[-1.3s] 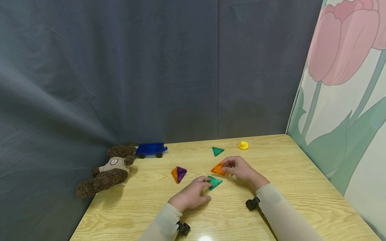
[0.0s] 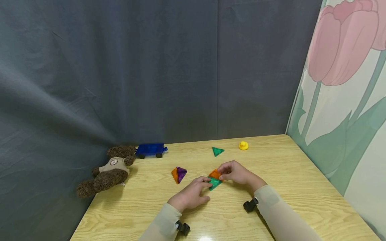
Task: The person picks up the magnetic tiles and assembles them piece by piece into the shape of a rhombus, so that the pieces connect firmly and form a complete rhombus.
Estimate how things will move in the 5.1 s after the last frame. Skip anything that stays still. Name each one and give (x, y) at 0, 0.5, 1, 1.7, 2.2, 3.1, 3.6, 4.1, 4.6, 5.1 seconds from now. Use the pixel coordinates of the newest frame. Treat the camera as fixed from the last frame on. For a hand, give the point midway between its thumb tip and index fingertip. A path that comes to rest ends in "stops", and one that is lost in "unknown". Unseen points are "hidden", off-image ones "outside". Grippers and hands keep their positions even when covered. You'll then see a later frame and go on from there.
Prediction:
green triangular magnetic tile: (217, 151) (217, 151) (217, 151) (217, 151) (217, 151) (219, 155) (224, 161) (230, 167) (232, 168) (232, 168)
right hand: (222, 176) (223, 174) (228, 167) (228, 158) (224, 155) (226, 160) (232, 164) (237, 170) (237, 170) (235, 172)

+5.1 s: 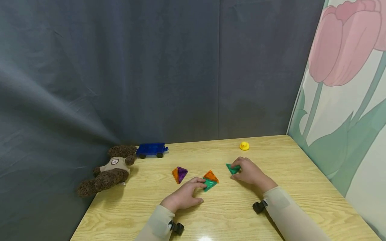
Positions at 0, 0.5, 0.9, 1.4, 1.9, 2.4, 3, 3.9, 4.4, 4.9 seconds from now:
green triangular magnetic tile: (233, 169) (233, 169) (232, 167) (231, 167) (232, 167) (234, 167) (233, 164) (228, 161) (224, 166) (219, 174)
right hand: (235, 173) (235, 173) (236, 170) (236, 166) (236, 166) (240, 167) (239, 163) (235, 161) (231, 164) (226, 172)

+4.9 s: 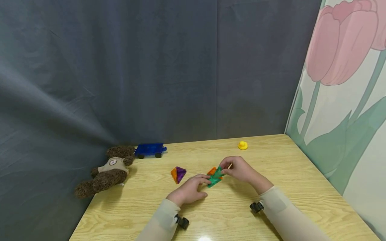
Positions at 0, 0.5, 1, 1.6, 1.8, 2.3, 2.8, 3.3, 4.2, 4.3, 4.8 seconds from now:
orange triangular magnetic tile: (212, 171) (212, 171) (212, 172) (211, 172) (211, 173) (213, 173) (216, 173) (223, 172) (231, 167) stops
green triangular magnetic tile: (213, 181) (212, 181) (212, 182) (212, 182) (212, 182) (211, 182) (214, 182) (219, 179) (227, 175) (228, 175) (230, 173)
green triangular magnetic tile: (217, 173) (215, 177) (214, 179) (214, 179) (214, 179) (214, 179) (216, 179) (223, 179) (232, 175) (232, 174) (234, 173)
left hand: (214, 188) (214, 188) (214, 188) (214, 188) (214, 188) (214, 188) (216, 187) (208, 179) (180, 167) (180, 168) (181, 170)
right hand: (225, 171) (222, 175) (221, 178) (221, 176) (221, 175) (221, 177) (220, 179) (228, 178) (236, 173) (237, 173) (240, 172)

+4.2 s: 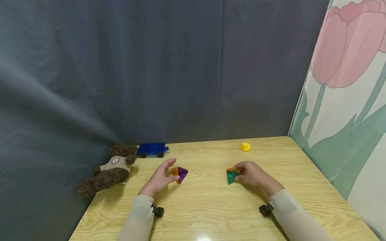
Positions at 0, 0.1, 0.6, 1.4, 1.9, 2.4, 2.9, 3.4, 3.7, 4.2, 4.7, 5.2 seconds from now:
orange triangular magnetic tile: (233, 169) (234, 169) (236, 168) (236, 167) (234, 169) (229, 172) (225, 174) (223, 177) (222, 177) stops
green triangular magnetic tile: (229, 176) (230, 176) (232, 174) (232, 174) (230, 176) (226, 179) (221, 182) (219, 184) (218, 185) (217, 185) hidden hidden
green triangular magnetic tile: (233, 176) (234, 175) (236, 174) (237, 175) (235, 177) (230, 180) (225, 182) (223, 185) (222, 185) stops
orange and purple magnetic tile pyramid: (180, 174) (180, 174) (180, 174) (180, 176) (184, 179) (191, 181) (198, 185) (203, 186) (205, 187) stops
left hand: (182, 167) (182, 168) (183, 170) (185, 175) (188, 178) (194, 181) (201, 183) (205, 185) (207, 186) (209, 187) stops
right hand: (238, 175) (239, 175) (242, 174) (243, 174) (241, 176) (236, 179) (233, 182) (230, 184) stops

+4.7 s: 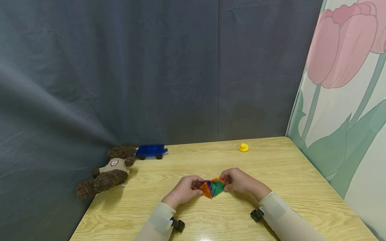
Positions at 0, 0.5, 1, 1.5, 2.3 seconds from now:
orange triangular magnetic tile: (218, 179) (218, 179) (218, 179) (215, 177) (213, 172)
green triangular magnetic tile: (218, 188) (218, 187) (216, 186) (214, 184) (213, 178)
orange and purple magnetic tile pyramid: (206, 188) (206, 188) (206, 187) (206, 185) (204, 180)
left hand: (209, 187) (209, 187) (208, 187) (208, 184) (206, 180)
right hand: (227, 187) (226, 186) (225, 184) (224, 180) (223, 175)

